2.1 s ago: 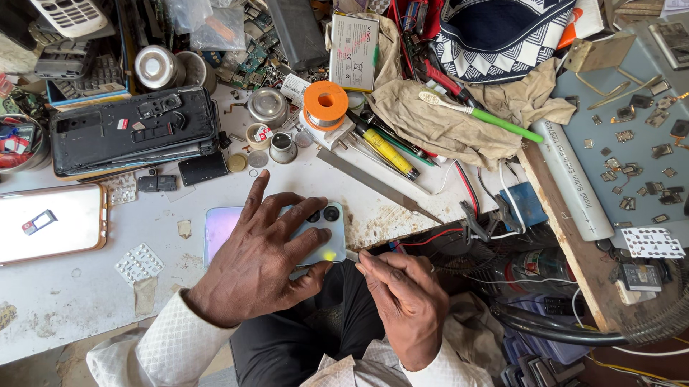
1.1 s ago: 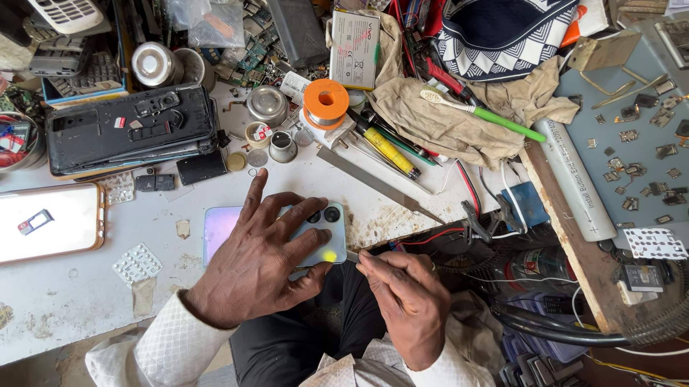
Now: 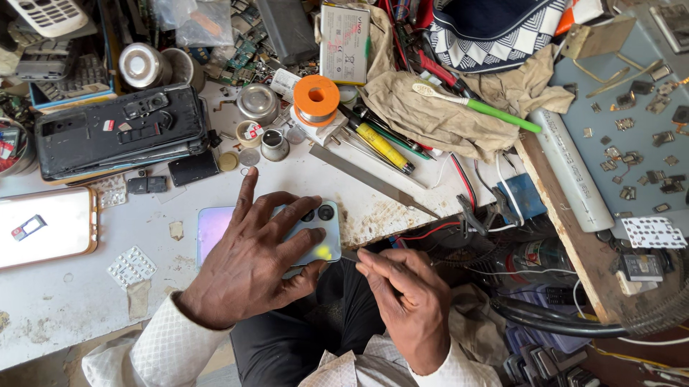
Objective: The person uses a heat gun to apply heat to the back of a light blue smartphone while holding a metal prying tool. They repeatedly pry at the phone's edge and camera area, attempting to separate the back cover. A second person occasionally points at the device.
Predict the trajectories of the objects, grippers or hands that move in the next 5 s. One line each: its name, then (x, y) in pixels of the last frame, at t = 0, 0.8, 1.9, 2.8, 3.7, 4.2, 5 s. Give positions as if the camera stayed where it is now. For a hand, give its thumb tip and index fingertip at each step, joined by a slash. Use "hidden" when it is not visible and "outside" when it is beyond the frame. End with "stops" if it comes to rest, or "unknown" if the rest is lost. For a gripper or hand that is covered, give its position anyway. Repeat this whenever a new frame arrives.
light blue smartphone: (269, 233) (273, 232) (293, 242) (286, 339) outside outside (187, 370)
thin metal prying tool: (353, 257) (355, 253) (377, 261) (388, 366) outside outside (304, 383)
left hand: (319, 272)/(317, 238) (323, 269)/(323, 236) (345, 278)/(343, 244) (336, 376)/(344, 317) outside outside outside/(160, 299)
right hand: (367, 270)/(363, 248) (366, 266)/(368, 245) (386, 274)/(389, 254) (398, 376)/(400, 356) outside outside/(383, 382) outside/(309, 374)

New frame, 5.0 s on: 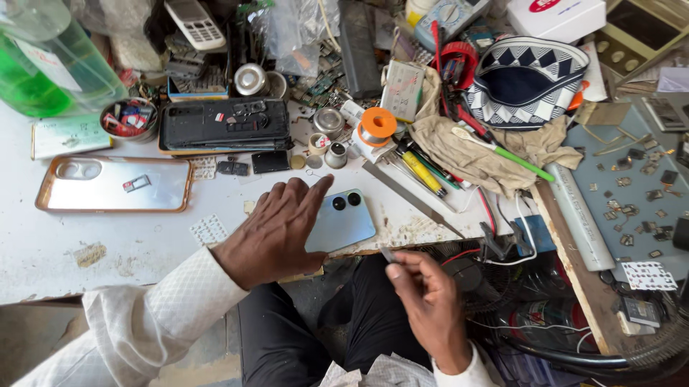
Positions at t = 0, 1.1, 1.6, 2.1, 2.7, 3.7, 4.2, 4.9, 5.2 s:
light blue smartphone: (326, 226) (338, 250) (352, 254) (351, 243) (356, 241) stops
thin metal prying tool: (390, 258) (380, 285) (380, 314) (366, 306) hidden (363, 320) (351, 286) (360, 306) (359, 307)
black heat gun with hose: (683, 234) (683, 234) (683, 234) (683, 234) (683, 234) (672, 169) (448, 181) (442, 180) (435, 179)
left hand: (315, 262)/(325, 175) (330, 290)/(327, 215) (339, 294)/(352, 218) (335, 275)/(358, 210) (365, 312)/(372, 294) (367, 334)/(364, 321) (365, 299)/(352, 289) (373, 308)/(359, 307) (371, 312)/(359, 311)
right hand: (391, 269)/(391, 257) (383, 287)/(377, 278) (376, 294)/(368, 291) (400, 294)/(370, 290) outside outside (459, 162)/(438, 180) (436, 163)/(426, 183) (422, 176)/(419, 189)

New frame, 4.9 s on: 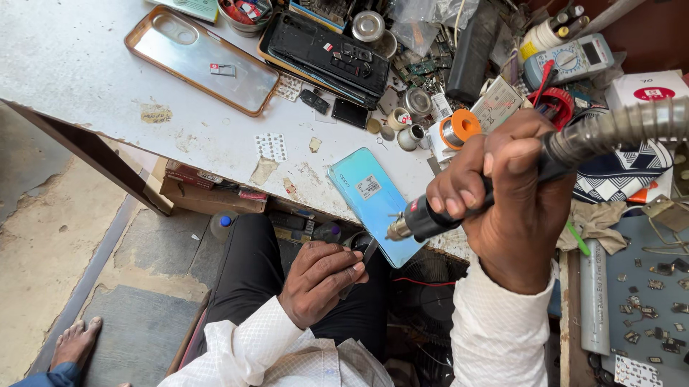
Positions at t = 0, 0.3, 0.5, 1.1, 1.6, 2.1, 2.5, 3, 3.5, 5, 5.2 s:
thin metal prying tool: (361, 266) (360, 266) (361, 263) (359, 272) (354, 284) (348, 283) (352, 281) (352, 275) (346, 264) (347, 289) (341, 290)
black heat gun with hose: (468, 199) (461, 196) (449, 200) (439, 220) (448, 222) (447, 223) (454, 216) (448, 210) (442, 200) (472, 223) (473, 221)
left hand: (369, 273)/(361, 266) (367, 275)/(360, 268) (363, 277)/(360, 270) (361, 289)/(355, 280) (358, 300)/(349, 296) (362, 298)/(346, 282) (355, 291)/(349, 292) (353, 284)/(349, 285) (340, 271)/(345, 282) (354, 299)/(347, 297) (346, 301)/(337, 295)
right hand: (536, 152)/(501, 172) (522, 156)/(494, 174) (494, 152)/(477, 166) (467, 190)/(460, 203) (496, 193)/(478, 209) (492, 191)/(477, 203) (505, 188)/(486, 205) (483, 173)/(471, 188) (492, 166)/(475, 183) (569, 211)/(521, 214) (590, 216)/(533, 217)

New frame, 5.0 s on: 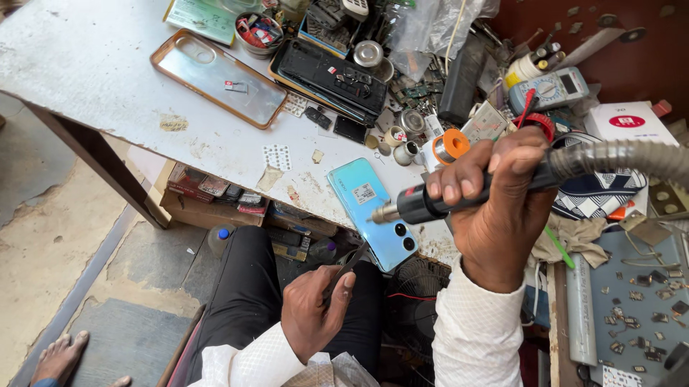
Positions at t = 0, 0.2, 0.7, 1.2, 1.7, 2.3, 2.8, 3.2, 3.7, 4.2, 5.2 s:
light blue smartphone: (372, 214) (372, 214) (372, 214) (372, 214) (372, 214) (372, 214) (372, 214) (372, 214) (372, 214) (372, 214) (288, 199)
thin metal prying tool: (346, 269) (340, 269) (334, 264) (339, 270) (342, 259) (341, 259) (335, 267) (296, 262) (274, 270) (293, 265) (250, 252)
black heat gun with hose: (458, 193) (457, 190) (439, 190) (462, 213) (438, 200) (427, 191) (425, 194) outside outside (649, 384) hidden
left hand: (352, 277)/(345, 277) (345, 278)/(336, 274) (337, 269)/(325, 273) (345, 274)/(332, 283) (340, 267)/(326, 293) (336, 269)/(333, 295) (329, 276)/(327, 306) (284, 275)/(291, 287) (261, 279)/(264, 295) (278, 274)/(288, 300) (222, 176)/(258, 143)
right hand: (531, 161)/(497, 178) (546, 162)/(506, 177) (505, 146)/(483, 167) (546, 181)/(506, 197) (509, 158)/(479, 180) (499, 158)/(473, 177) (500, 146)/(479, 169) outside outside (512, 379)/(483, 354) (258, 235)/(251, 233)

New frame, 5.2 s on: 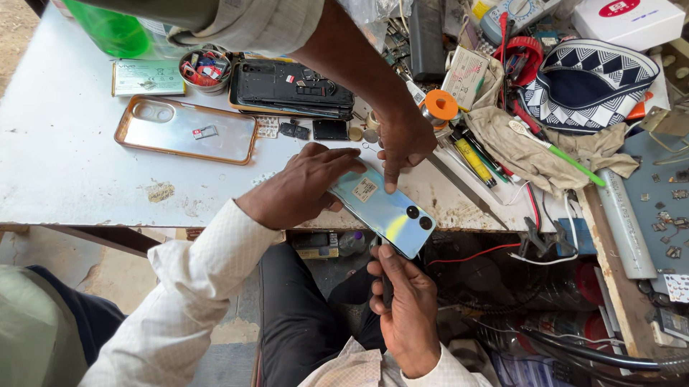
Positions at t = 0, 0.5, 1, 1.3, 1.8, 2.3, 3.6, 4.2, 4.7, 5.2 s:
light blue smartphone: (379, 207) (349, 199) (343, 197) (343, 195) (343, 193) (353, 178) (363, 166) (389, 167) (415, 171) (419, 181)
thin metal prying tool: (385, 271) (349, 255) (346, 252) (346, 249) (347, 234) (370, 211) (371, 200) (414, 210) (439, 213) (411, 219)
left hand: (336, 211)/(363, 170) (304, 198)/(332, 161) (293, 198)/(318, 164) (294, 194)/(321, 158) (298, 195)/(331, 154) (317, 203)/(342, 138) (332, 195)/(346, 128) (357, 199)/(380, 133) (384, 204)/(401, 137) (386, 213)/(406, 149)
right hand: (388, 254)/(376, 253) (353, 241)/(337, 235) (344, 245)/(333, 238) (344, 243)/(331, 237) (347, 239)/(335, 233) (374, 215)/(362, 217) (377, 211)/(365, 211) (423, 226)/(406, 227) (450, 229)/(430, 231) (422, 228)/(401, 232)

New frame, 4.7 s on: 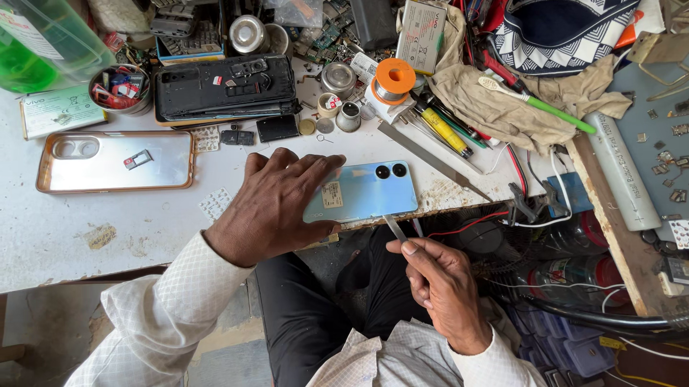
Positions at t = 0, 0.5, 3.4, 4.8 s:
light blue smartphone: (358, 192) (363, 209) (475, 220) (475, 220)
thin metal prying tool: (397, 230) (365, 244) hidden (491, 258)
left hand: (330, 237)/(335, 158) (331, 250)/(339, 174) (446, 235)/(409, 217) (460, 281)/(435, 257)
right hand: (410, 247)/(391, 250) (378, 254)/(358, 259) (478, 190)/(466, 192) (510, 260)/(499, 262)

